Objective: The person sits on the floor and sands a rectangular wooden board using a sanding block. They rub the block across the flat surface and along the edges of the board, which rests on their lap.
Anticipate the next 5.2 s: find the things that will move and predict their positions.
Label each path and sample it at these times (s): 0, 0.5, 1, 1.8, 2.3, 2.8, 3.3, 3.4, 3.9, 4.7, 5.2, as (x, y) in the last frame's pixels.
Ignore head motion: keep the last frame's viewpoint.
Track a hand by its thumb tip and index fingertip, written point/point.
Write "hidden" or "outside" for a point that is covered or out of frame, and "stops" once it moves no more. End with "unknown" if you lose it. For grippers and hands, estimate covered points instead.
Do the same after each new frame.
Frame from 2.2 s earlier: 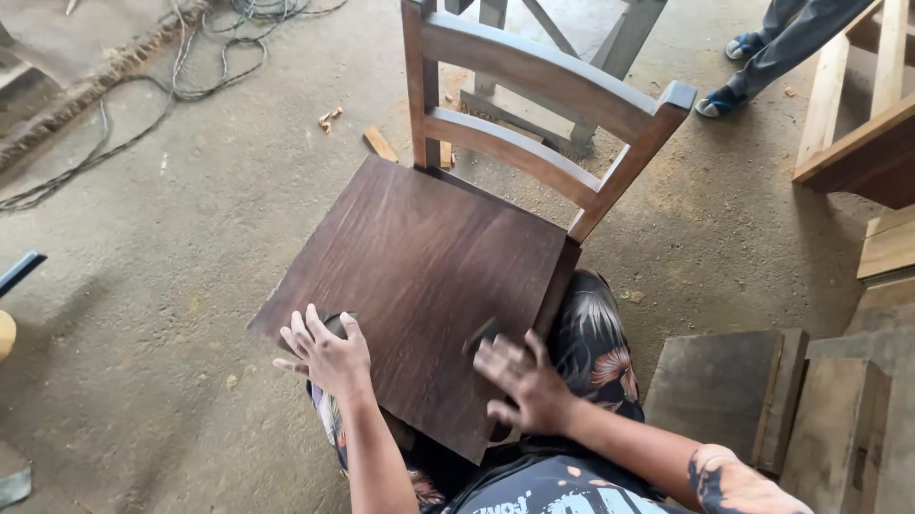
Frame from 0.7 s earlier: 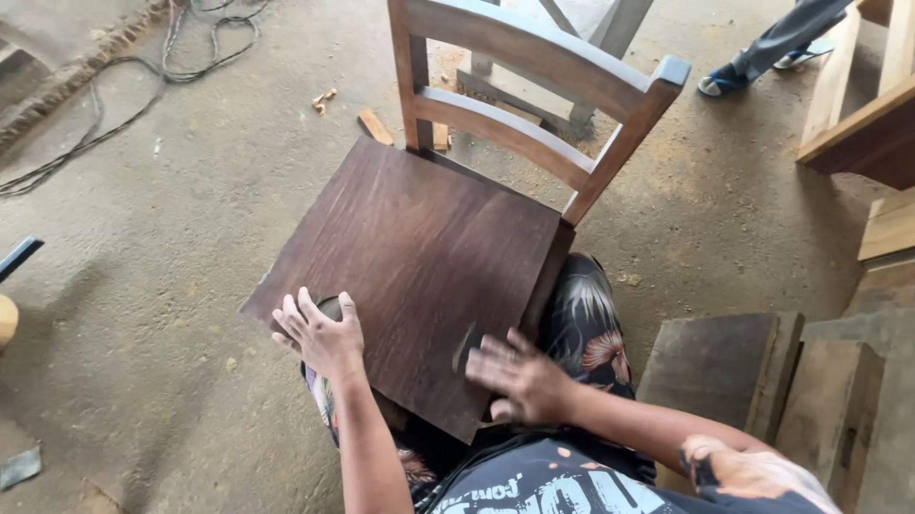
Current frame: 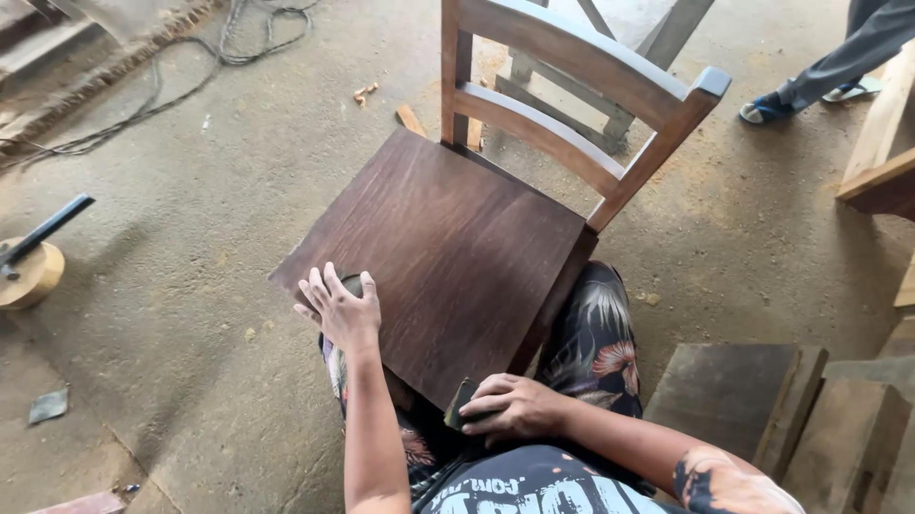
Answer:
small dark sanding block: (463, 404) (500, 362) (489, 350) (484, 373) (469, 368) (480, 335) (557, 255) (552, 273) (513, 303) (582, 232) (508, 278)
left hand: (364, 276)/(326, 265) (364, 276)/(326, 266) (368, 280)/(329, 267) (366, 276)/(328, 265) (369, 278)/(330, 264) (355, 276)/(297, 276) (372, 272)/(294, 283) (367, 274)/(294, 285) (361, 273)/(281, 300) (363, 272)/(286, 285) (357, 263)/(284, 281)
right hand: (485, 447)/(466, 431) (516, 377)/(501, 383) (497, 423)/(476, 386) (511, 422)/(478, 396) (478, 437)/(459, 391) (489, 378)/(475, 349) (538, 285)/(546, 246) (518, 314)/(522, 276) (496, 346)/(486, 312) (538, 260)/(555, 222) (475, 323)/(477, 283)

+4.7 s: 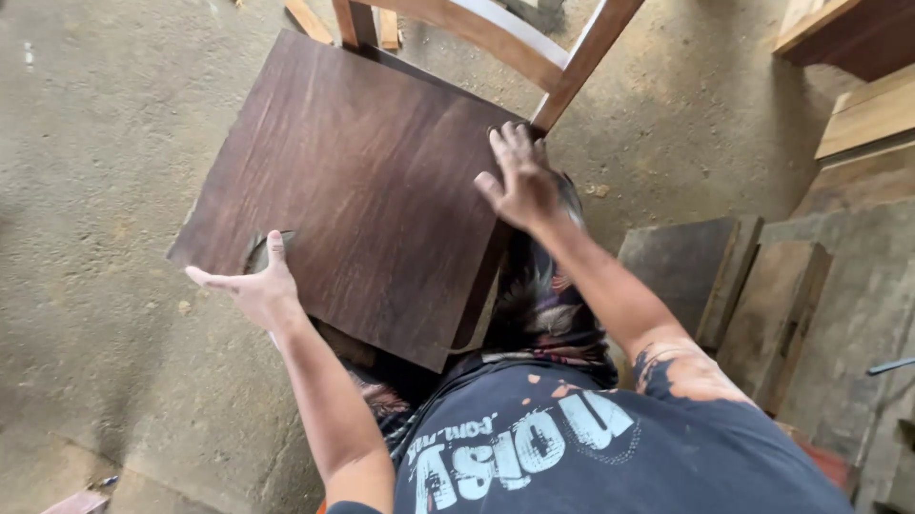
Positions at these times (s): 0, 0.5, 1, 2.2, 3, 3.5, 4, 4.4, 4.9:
dark reddish-brown wooden board: (357, 193) (355, 190) (359, 215) stops
small dark sanding block: (523, 140) (450, 208) (488, 165) (414, 159) (450, 159) (387, 216) (356, 306) (411, 185) (397, 158)
left hand: (280, 230)/(186, 265) (269, 220)/(183, 259) (255, 246)/(198, 249) (268, 235)/(221, 232) (262, 244)/(224, 229) stops
right hand: (479, 179)/(492, 132) (422, 263)/(416, 219) (462, 207)/(464, 171) (409, 200)/(399, 169) (443, 190)/(441, 154) (385, 274)/(373, 230) (382, 365)/(351, 323) (403, 235)/(400, 191) (378, 218)/(381, 166)

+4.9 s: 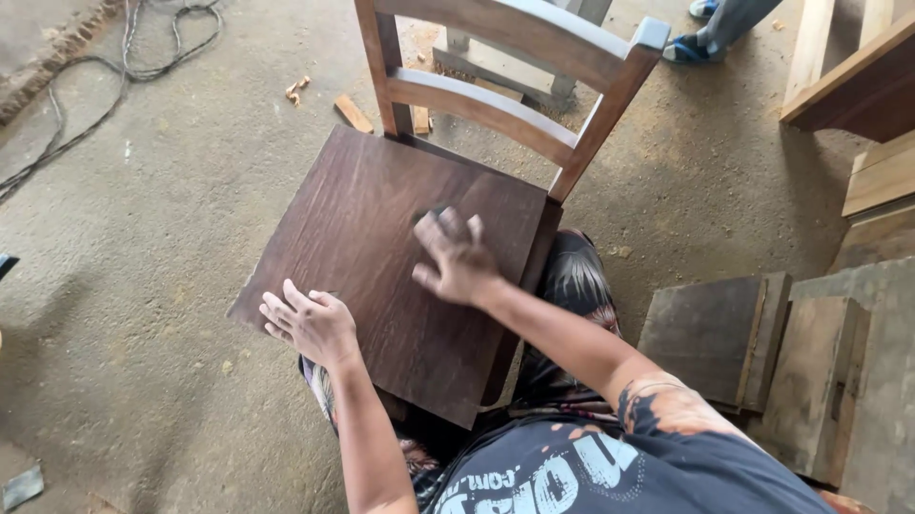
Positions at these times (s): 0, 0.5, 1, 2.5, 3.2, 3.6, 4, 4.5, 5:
dark reddish-brown wooden board: (395, 268) (390, 267) (388, 261) (362, 212) (406, 257) (395, 249) (400, 254) (372, 284) (412, 246)
small dark sanding block: (432, 221) (420, 228) (481, 207) (453, 170) (180, 163) (318, 227) (254, 195) (197, 246) (208, 168)
left hand: (313, 297)/(286, 285) (313, 297)/(286, 283) (301, 247)/(266, 249) (70, 89)/(112, 87) (137, 132)/(152, 102) (129, 122)/(160, 92) (138, 130)/(175, 118) (130, 133)/(157, 123) (139, 118)/(183, 124)
right hand: (415, 274)/(418, 228) (421, 271)/(413, 232) (468, 243)/(467, 207) (514, 215)/(486, 187) (231, 164)/(156, 140) (382, 220)/(289, 203) (286, 191)/(221, 171) (222, 227)/(202, 239) (240, 166)/(176, 149)

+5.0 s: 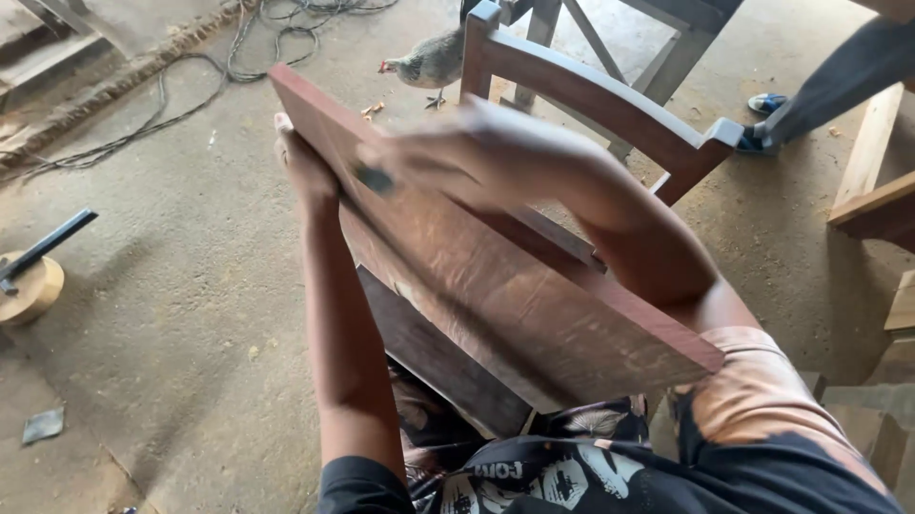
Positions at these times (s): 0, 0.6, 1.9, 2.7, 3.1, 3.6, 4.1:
dark reddish-brown wooden board: (472, 271) (463, 262) (442, 250) (451, 255) (440, 263) (428, 259) (412, 271)
small dark sanding block: (375, 177) (621, 293) (649, 311) (662, 319) (707, 360) (671, 372) (637, 361)
left hand: (278, 119)/(309, 130) (289, 103)/(324, 118) (293, 89)/(306, 72) (281, 112)/(291, 132) (277, 121)/(300, 121) (268, 126)/(276, 134) (269, 124)/(278, 134)
right hand: (398, 179)/(357, 158) (708, 311)/(647, 306) (700, 332)/(666, 318) (721, 335)/(685, 328) (760, 374)/(739, 369) (757, 397)/(689, 388) (732, 377)/(660, 381)

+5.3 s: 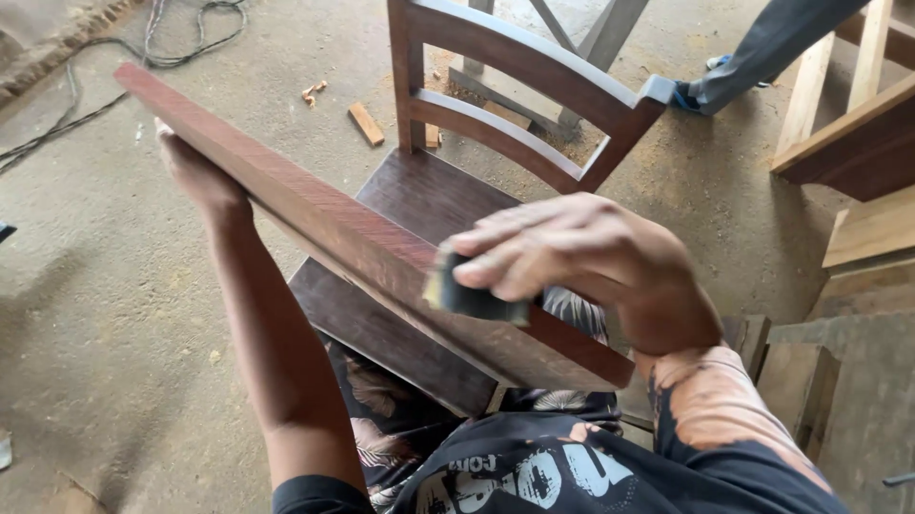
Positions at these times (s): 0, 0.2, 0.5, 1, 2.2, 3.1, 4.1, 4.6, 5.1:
dark reddish-brown wooden board: (379, 264) (381, 271) (395, 262) (398, 274) (403, 289) (440, 311) (409, 286) (470, 298) (477, 295)
small dark sanding block: (475, 288) (576, 346) (457, 274) (499, 330) (433, 340) (297, 235) (428, 239) (375, 186) (236, 132)
left hand: (172, 133)/(188, 137) (173, 131)/(196, 131) (171, 125)/(198, 129) (171, 130)/(199, 133) (190, 142)/(206, 128) (229, 161)/(249, 143) (257, 130)/(286, 152) (229, 127)/(272, 124) (231, 129)/(279, 128)
right hand: (528, 303)/(505, 301) (662, 372)/(607, 362) (506, 281)/(483, 294) (553, 320)/(536, 345) (522, 350)/(436, 363) (351, 250)/(300, 254) (486, 272)/(425, 274) (411, 199)/(366, 199) (264, 163)/(235, 142)

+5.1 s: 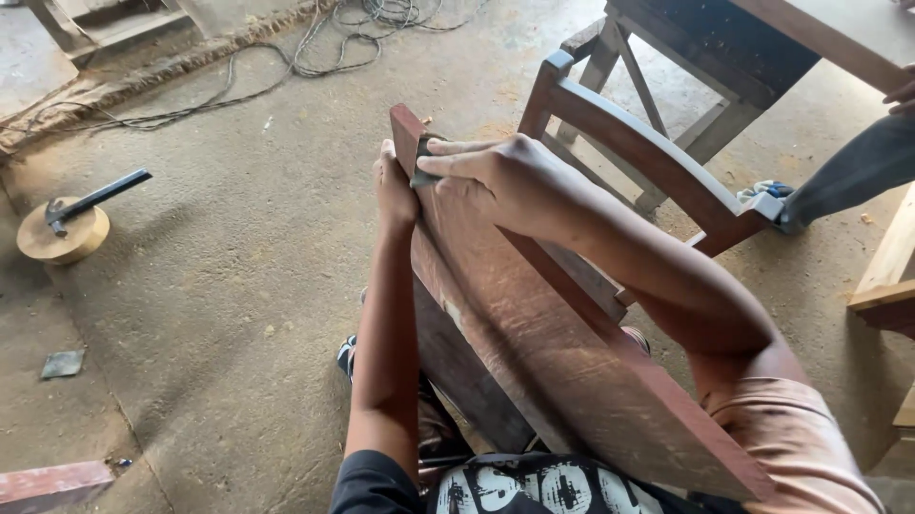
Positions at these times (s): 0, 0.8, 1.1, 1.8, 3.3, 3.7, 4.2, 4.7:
dark reddish-brown wooden board: (543, 343) (517, 353) (515, 341) (522, 330) (517, 342) (497, 337) (516, 345) (513, 349)
small dark sanding block: (425, 161) (396, 151) (401, 143) (395, 116) (372, 119) (438, 211) (412, 173) (431, 214)
left hand: (380, 149)/(414, 157) (391, 152)/(427, 161) (395, 150)/(430, 159) (398, 148)/(432, 155) (373, 149)/(411, 148) (369, 175)/(393, 170) (376, 162)/(404, 165) (384, 165)/(399, 168)
right hand: (438, 189)/(419, 169) (420, 179)/(385, 156) (423, 169)/(393, 158) (408, 147)/(395, 146) (390, 133)/(389, 134) (458, 203)/(422, 192) (431, 173)/(394, 156) (448, 204)/(404, 189)

